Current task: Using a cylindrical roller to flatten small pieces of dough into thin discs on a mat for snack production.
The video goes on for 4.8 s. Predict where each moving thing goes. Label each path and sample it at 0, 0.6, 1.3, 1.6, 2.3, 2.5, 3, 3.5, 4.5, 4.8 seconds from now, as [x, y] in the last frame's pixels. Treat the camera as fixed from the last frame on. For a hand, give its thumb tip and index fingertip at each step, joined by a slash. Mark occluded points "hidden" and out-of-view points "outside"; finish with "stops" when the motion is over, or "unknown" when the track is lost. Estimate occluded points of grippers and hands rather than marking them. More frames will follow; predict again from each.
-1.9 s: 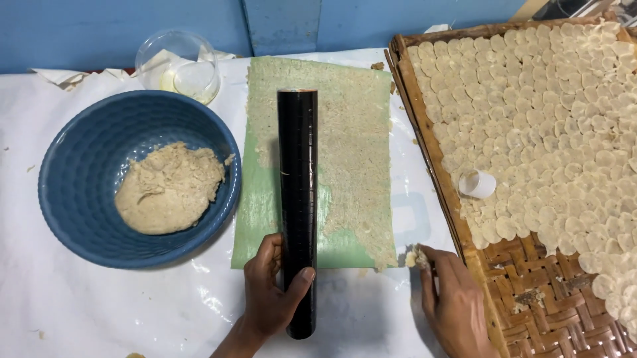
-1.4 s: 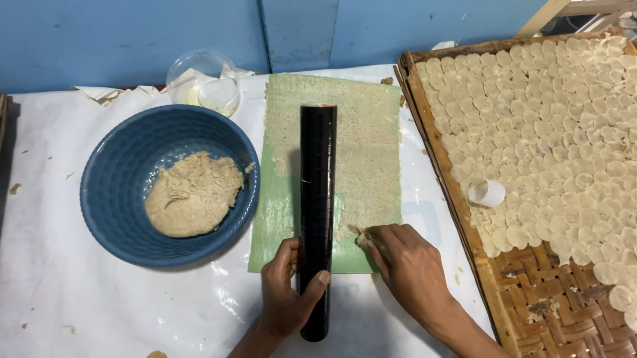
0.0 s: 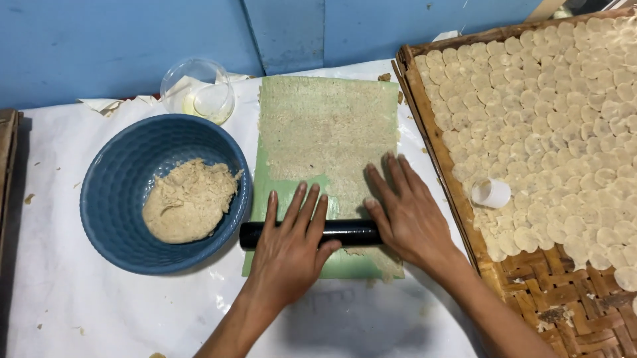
black cylindrical roller: [341, 233] [340, 214] [340, 232] [340, 207] [338, 238] [344, 252] [349, 286] [348, 328] [348, 339] [348, 334]
left hand: [340, 241]/[322, 199] [340, 190]/[319, 155] [333, 229]/[313, 189] [331, 173]/[309, 140] [335, 194]/[309, 160] [337, 223]/[313, 187] [337, 300]/[318, 256] [336, 350]/[323, 344] [338, 357]/outside [342, 352]/[333, 328]
right hand: [363, 202]/[371, 165] [372, 160]/[384, 133] [368, 216]/[379, 172] [373, 155]/[391, 130] [368, 192]/[392, 154] [367, 223]/[386, 179] [386, 297]/[386, 251] [396, 346]/[396, 312] [371, 272]/[357, 250] [372, 271]/[358, 251]

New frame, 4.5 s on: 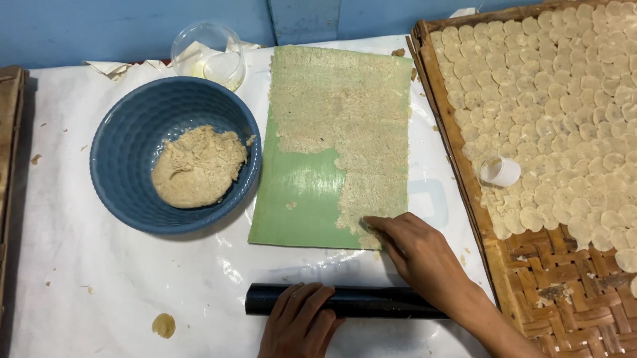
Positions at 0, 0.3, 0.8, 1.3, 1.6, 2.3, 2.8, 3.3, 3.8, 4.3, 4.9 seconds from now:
black cylindrical roller: [353, 302] [354, 298] [352, 276] [350, 219] [351, 240] [355, 289] [352, 302] [353, 300] [356, 301] [358, 301] [363, 297]
small flat dough scrap: hidden hidden hidden hidden hidden [397, 257] [390, 262] [392, 280] [364, 294] [393, 229] [400, 231]
left hand: [343, 319]/[331, 320] [347, 314]/[339, 292] [348, 288]/[348, 255] [355, 213]/[334, 174] [350, 261]/[339, 215] [344, 307]/[331, 276] [333, 317]/[330, 290] [336, 316]/[331, 288] [335, 317]/[335, 288] [337, 317]/[336, 289] [344, 313]/[339, 280]
right hand: [381, 240]/[368, 218] [381, 238]/[369, 218] [410, 235]/[403, 208] [395, 180]/[405, 143] [401, 231]/[405, 188] [430, 310]/[438, 274] [396, 273]/[400, 255] [403, 301]/[389, 279] [378, 308]/[360, 287] [399, 238]/[398, 231] [406, 243]/[399, 232]

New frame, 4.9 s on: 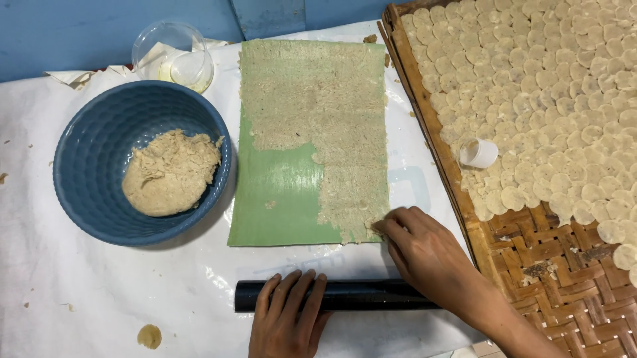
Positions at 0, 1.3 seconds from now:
black cylindrical roller: [348, 295] [335, 215]
left hand: [331, 313]/[323, 281] [341, 214]/[312, 166]
right hand: [384, 239]/[378, 228] [387, 173]/[393, 141]

